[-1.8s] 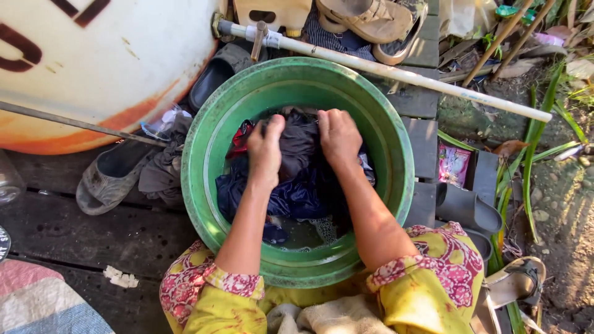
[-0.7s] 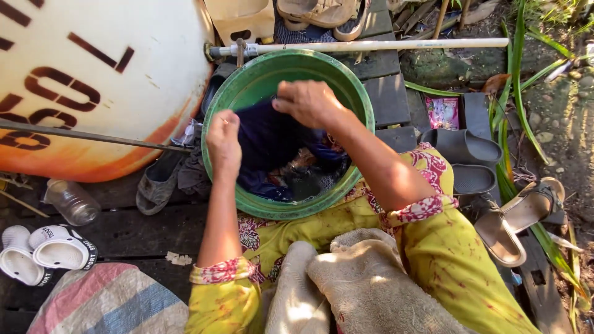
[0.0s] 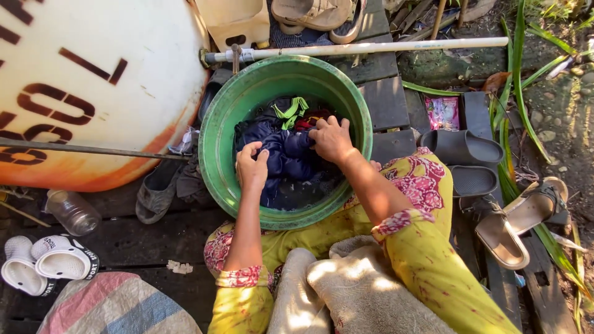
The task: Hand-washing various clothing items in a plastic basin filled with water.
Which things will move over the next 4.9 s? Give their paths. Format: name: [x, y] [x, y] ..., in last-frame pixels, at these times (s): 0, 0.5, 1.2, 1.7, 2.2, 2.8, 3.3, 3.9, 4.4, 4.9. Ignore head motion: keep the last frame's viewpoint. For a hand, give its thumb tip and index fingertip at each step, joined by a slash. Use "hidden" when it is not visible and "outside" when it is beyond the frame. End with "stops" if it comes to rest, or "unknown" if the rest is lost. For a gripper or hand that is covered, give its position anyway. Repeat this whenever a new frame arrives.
navy blue garment: [286, 156] [300, 136] [300, 153] [270, 152] [294, 161] [288, 137] [286, 138] [281, 152] [284, 146] [294, 164]
left hand: [269, 153]/[261, 144] [279, 147]/[276, 140] [275, 141]/[264, 125] [219, 137]/[229, 136] [263, 130]/[277, 131] [253, 163]/[246, 154] [229, 134]/[240, 135] [223, 146]/[225, 155] [287, 166]/[279, 148] [272, 142]/[289, 145]
right hand: [316, 149]/[315, 139] [330, 95]/[315, 81] [312, 112]/[321, 109] [298, 150]/[293, 131] [282, 124]/[286, 122] [294, 147]/[282, 136] [284, 122]/[281, 110] [301, 112]/[314, 114] [309, 131]/[316, 124] [277, 137]/[282, 136]

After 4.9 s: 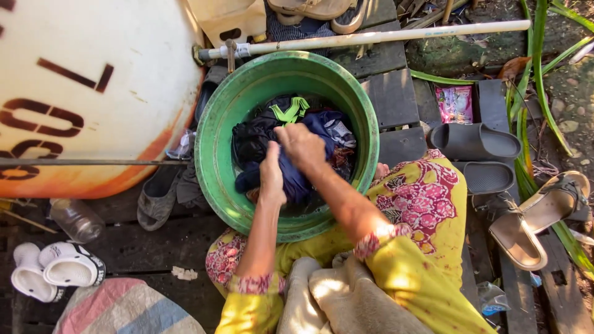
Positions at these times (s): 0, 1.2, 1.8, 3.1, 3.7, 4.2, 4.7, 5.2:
navy blue garment: [295, 167] [288, 158] [291, 142] [317, 142] [300, 153] [318, 149] [293, 152] [287, 135]
left hand: [271, 145]/[289, 146] [275, 147]/[285, 139] [286, 164]/[265, 171] [303, 181]/[289, 168] [273, 169]/[258, 148] [258, 150]/[284, 148] [268, 157]/[257, 155] [242, 147]/[243, 141]
right hand: [275, 140]/[281, 138] [267, 139]/[276, 139] [306, 129]/[308, 126] [336, 64]/[333, 72] [309, 132]/[306, 124] [263, 162]/[271, 160] [298, 110]/[300, 98] [316, 144]/[307, 132]

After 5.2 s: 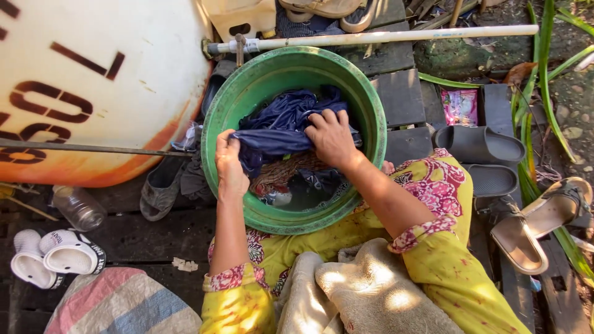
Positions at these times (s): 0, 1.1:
navy blue garment: [283, 128] [271, 140]
left hand: [238, 139]/[239, 133] [308, 185]/[295, 153]
right hand: [312, 137]/[304, 126] [320, 155]/[312, 144]

